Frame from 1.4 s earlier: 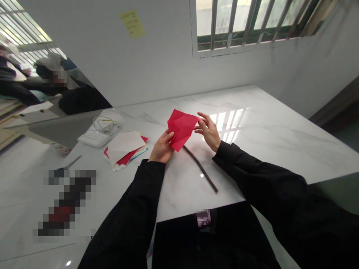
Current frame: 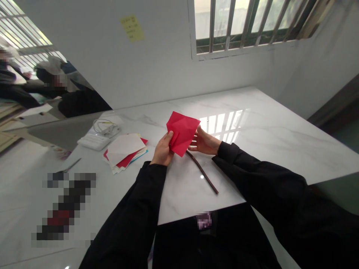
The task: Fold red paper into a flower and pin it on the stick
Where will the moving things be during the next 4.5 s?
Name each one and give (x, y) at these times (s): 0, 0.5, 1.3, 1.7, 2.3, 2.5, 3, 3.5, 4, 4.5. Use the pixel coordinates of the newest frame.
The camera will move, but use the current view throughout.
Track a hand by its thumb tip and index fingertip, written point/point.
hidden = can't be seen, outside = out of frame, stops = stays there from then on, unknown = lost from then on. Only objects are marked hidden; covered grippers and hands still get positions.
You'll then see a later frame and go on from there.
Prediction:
red folding paper: (182, 132) (181, 130) (185, 135) (186, 139) (182, 138) (183, 139) (185, 140) (188, 138) (192, 131) (191, 130)
left hand: (173, 130)/(177, 129) (172, 129)/(176, 130) (175, 131)/(178, 133) (183, 136)/(184, 135) (184, 137)/(183, 135) (185, 138)/(184, 135) (186, 137)/(185, 135) (178, 133)/(180, 130) (187, 144)/(184, 134) (189, 141)/(182, 133)
right hand: (197, 123)/(186, 134) (203, 116)/(189, 127) (200, 117)/(189, 129) (189, 134)/(190, 136) (192, 126)/(189, 132) (189, 135)/(189, 129) (185, 139)/(184, 138) (186, 137)/(186, 138) (191, 131)/(190, 132) (189, 134)/(189, 135)

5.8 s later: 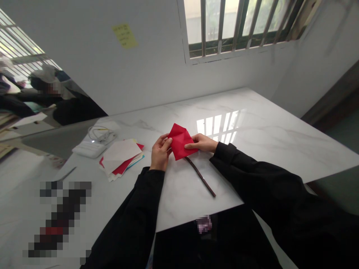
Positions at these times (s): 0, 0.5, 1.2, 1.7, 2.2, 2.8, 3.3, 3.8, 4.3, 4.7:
left hand: (173, 139)/(170, 136) (171, 136)/(175, 138) (183, 144)/(179, 136) (184, 145)/(179, 137) (185, 146)/(178, 135) (183, 143)/(181, 140) (181, 143)/(170, 132) (181, 144)/(172, 133) (180, 140)/(174, 133) (182, 142)/(176, 133)
right hand: (184, 148)/(184, 148) (184, 150)/(186, 151) (183, 149)/(184, 149) (186, 134)/(187, 137) (187, 136)/(189, 136) (189, 135)/(189, 133) (187, 136)/(185, 136) (185, 140)/(185, 136) (186, 140)/(185, 135) (182, 144)/(185, 144)

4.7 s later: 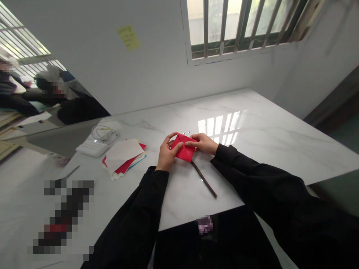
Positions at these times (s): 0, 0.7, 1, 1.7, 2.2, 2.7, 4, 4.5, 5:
red folding paper: (185, 146) (185, 142) (185, 142) (185, 142) (184, 145) (183, 143) (181, 142) (166, 137) (171, 140)
left hand: (184, 142)/(177, 133) (184, 143)/(175, 135) (184, 143)/(174, 134) (184, 143)/(178, 135) (186, 144)/(184, 142) (185, 143)/(183, 141) (183, 142)/(181, 142) (167, 136)/(165, 138) (171, 138)/(169, 140)
right hand: (184, 144)/(187, 144) (184, 142)/(187, 144) (184, 142)/(188, 145) (184, 144)/(186, 145) (184, 148)/(188, 147) (185, 142)/(185, 143) (187, 136)/(189, 141) (198, 136)/(197, 133) (191, 132)/(191, 132)

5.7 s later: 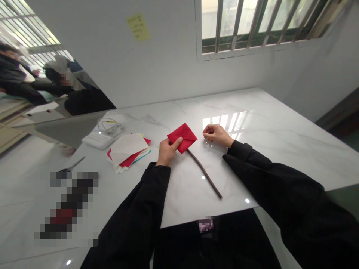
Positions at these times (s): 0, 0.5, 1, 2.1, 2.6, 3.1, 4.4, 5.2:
red folding paper: (183, 138) (185, 140) (186, 140) (188, 143) stops
small metal pushpin: (203, 134) (201, 134) (201, 132) (191, 143) (191, 142) (191, 142) (190, 141) hidden
left hand: (184, 137)/(182, 138) (187, 139)/(184, 139) (188, 140)/(184, 140) (192, 144)/(190, 142) (193, 144)/(190, 142) (192, 143)/(189, 141) (192, 141)/(190, 140) (191, 140)/(189, 139)
right hand: (205, 136)/(204, 135) (201, 135)/(202, 135) (200, 131)/(201, 130) (191, 142)/(191, 143) (191, 142)/(192, 143) (191, 142)/(191, 143) (190, 140)/(191, 140) (190, 139)/(188, 126)

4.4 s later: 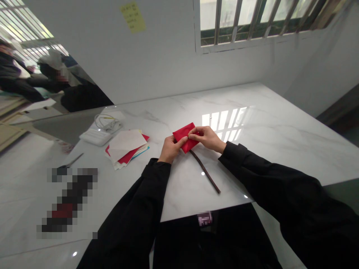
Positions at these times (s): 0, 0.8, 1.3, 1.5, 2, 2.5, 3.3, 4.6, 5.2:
red folding paper: (186, 137) (187, 137) (187, 137) (187, 137) (187, 137) (187, 138) (187, 137) (190, 131) (196, 125)
small metal pushpin: (188, 137) hidden hidden hidden hidden hidden hidden (191, 131) (196, 124)
left hand: (190, 137)/(188, 136) (189, 136)/(188, 135) (190, 136)/(187, 135) (190, 135)/(187, 134) (189, 136)/(187, 136) (190, 135)/(187, 136) (189, 136)/(187, 136) (177, 127)/(181, 129) (182, 135)/(182, 131)
right hand: (188, 136)/(189, 137) (188, 135)/(186, 122) (187, 135)/(188, 127) (187, 135)/(188, 131) (188, 135)/(189, 133) (188, 135)/(188, 133) (188, 135)/(189, 133) (189, 134)/(190, 132) (195, 124)/(197, 127)

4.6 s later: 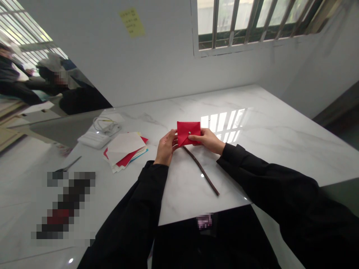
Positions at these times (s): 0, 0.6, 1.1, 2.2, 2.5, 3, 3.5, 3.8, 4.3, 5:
red folding paper: (189, 134) (194, 127) (193, 129) (211, 114) (208, 117) (205, 122) (201, 130) (200, 132) (200, 132) (201, 128)
brown wooden stick: (201, 168) (201, 168) (196, 166) (192, 125) (186, 143) (186, 153) (186, 160) (190, 161) (192, 166) (194, 168)
small metal pushpin: (190, 133) (195, 126) hidden hidden hidden hidden hidden hidden hidden hidden
left hand: (176, 129)/(180, 132) (181, 137)/(181, 133) (173, 142)/(177, 139) (188, 132)/(185, 115) (185, 128)/(183, 122) (191, 138)/(187, 124) (195, 140)/(192, 127) (197, 140)/(190, 129) (196, 140)/(187, 131) (191, 139)/(186, 133)
right hand: (187, 137)/(189, 135) (194, 126)/(196, 129) (193, 129)/(194, 131) (210, 114)/(212, 117) (209, 116)/(210, 118) (205, 122)/(205, 125) (202, 130)/(198, 132) (202, 131)/(197, 133) (202, 130)/(198, 132) (201, 127)/(200, 129)

